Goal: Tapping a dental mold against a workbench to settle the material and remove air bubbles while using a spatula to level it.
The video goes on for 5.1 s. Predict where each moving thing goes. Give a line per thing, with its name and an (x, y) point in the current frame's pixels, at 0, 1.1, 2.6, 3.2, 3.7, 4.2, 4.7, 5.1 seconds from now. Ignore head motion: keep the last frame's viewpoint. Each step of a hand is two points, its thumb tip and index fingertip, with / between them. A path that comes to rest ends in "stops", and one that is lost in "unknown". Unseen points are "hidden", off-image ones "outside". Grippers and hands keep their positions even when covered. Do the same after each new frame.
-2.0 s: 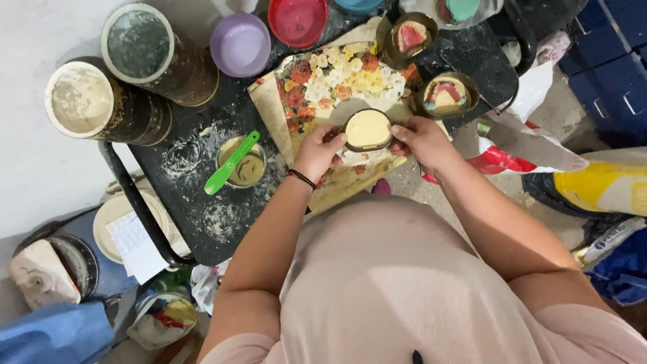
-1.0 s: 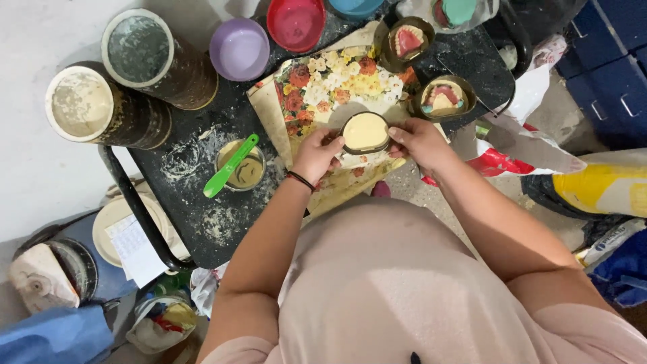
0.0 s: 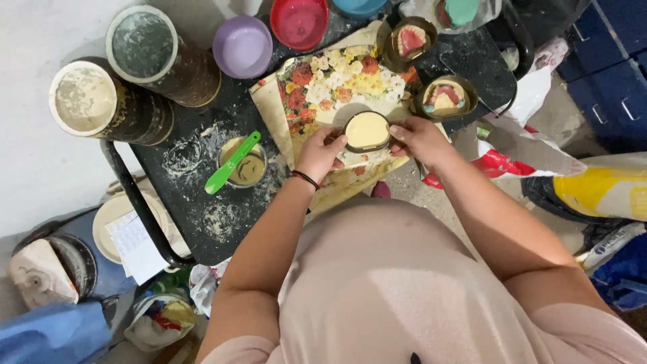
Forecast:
thin metal spatula knife with dark handle: (471, 85) hidden (478, 79) (403, 109) (392, 115) (393, 116) (410, 115) (411, 113)
left hand: (346, 135)/(338, 133) (272, 180)/(222, 132) (274, 166)/(231, 127) stops
right hand: (386, 126)/(390, 132) (262, 176)/(252, 168) (477, 98)/(480, 78) (383, 117)/(391, 107) (374, 122)/(380, 113) (373, 121)/(380, 113) (387, 122)/(393, 113) (396, 121)/(401, 112)

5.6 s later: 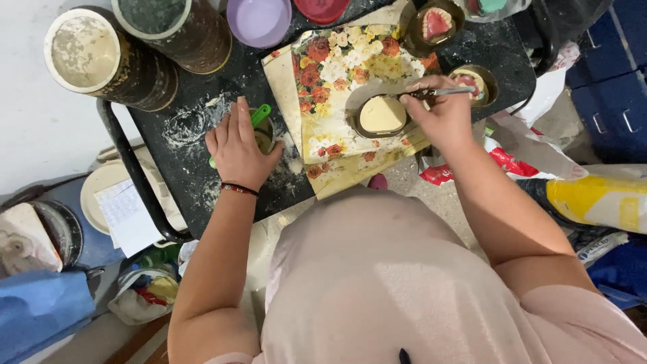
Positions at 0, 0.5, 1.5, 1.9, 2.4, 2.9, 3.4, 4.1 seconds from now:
thin metal spatula knife with dark handle: (426, 93) (426, 99) (538, 71) (510, 69) (495, 74) stops
left hand: (278, 141)/(240, 97) (278, 140)/(241, 98) (282, 141)/(242, 100) (283, 142)/(242, 100) (332, 141)/(307, 104) (342, 144)/(336, 122) (275, 179)/(263, 154) (276, 150)/(231, 109)
right hand: (405, 97)/(413, 89) (406, 101)/(412, 92) (500, 71)/(502, 67) (506, 84)/(512, 66) (451, 105)/(455, 103) (392, 96)/(410, 120) (330, 91)/(348, 120) (314, 157)/(276, 151)

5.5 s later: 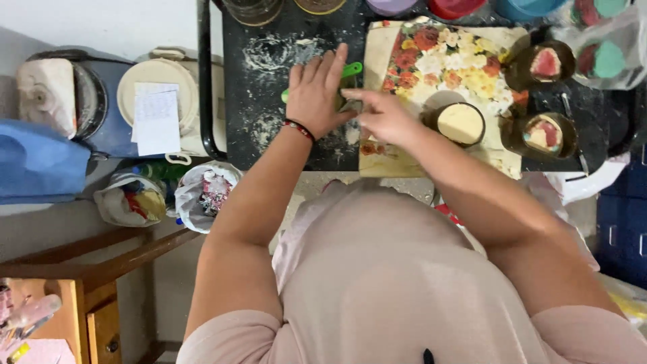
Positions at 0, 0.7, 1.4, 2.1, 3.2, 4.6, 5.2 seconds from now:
left hand: (358, 114)/(342, 45) (353, 105)/(346, 47) (441, 122)/(429, 116) (449, 119)/(434, 114) stops
right hand: (360, 120)/(344, 92) (377, 136)/(351, 107) (489, 137)/(485, 137) (488, 137)/(482, 143) (492, 140)/(488, 144) stops

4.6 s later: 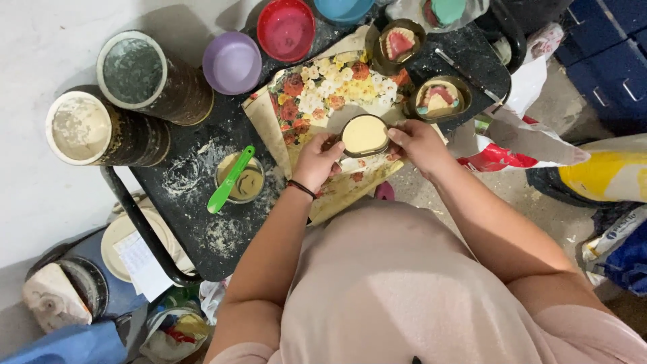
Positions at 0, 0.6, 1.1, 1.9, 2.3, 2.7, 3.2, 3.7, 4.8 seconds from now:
brass dental mold filled with cream plaster: (364, 135) (364, 135) (364, 133) (364, 135) (364, 136) (362, 136) (362, 136) (350, 148) (350, 148)
left hand: (343, 143)/(336, 140) (344, 141)/(336, 139) (344, 139)/(337, 138) (342, 141)/(335, 139) (341, 142)/(335, 140) (342, 141)/(336, 140) (340, 145)/(327, 138) (260, 181)/(241, 166) (264, 181)/(218, 152)
right hand: (390, 129)/(392, 130) (389, 130)/(391, 130) (388, 126)/(389, 130) (388, 130)/(389, 132) (388, 130)/(390, 130) (386, 130)/(387, 130) (386, 126)/(391, 133) (328, 120)/(360, 126) (268, 201)/(241, 181)

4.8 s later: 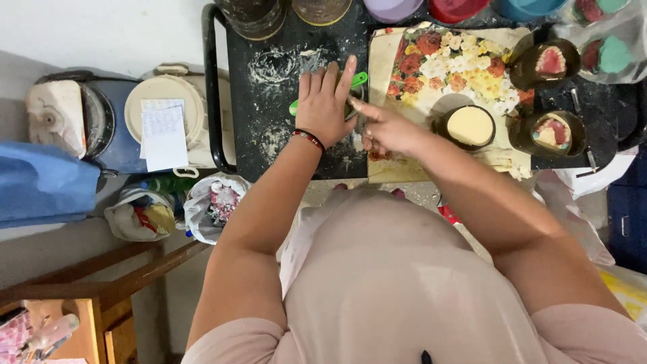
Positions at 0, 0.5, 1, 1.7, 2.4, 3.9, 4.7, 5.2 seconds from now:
left hand: (360, 114)/(351, 58) (360, 116)/(352, 60) (367, 119)/(355, 61) (365, 118)/(348, 56) (368, 114)/(348, 57) (459, 122)/(448, 118) (460, 122)/(446, 118) (460, 122)/(443, 113)
right hand: (367, 131)/(349, 98) (436, 153)/(433, 140) (523, 158)/(502, 172) (374, 135)/(352, 109) (373, 139)/(357, 100) (500, 140)/(497, 140) (504, 137)/(500, 139) (498, 138)/(493, 141)

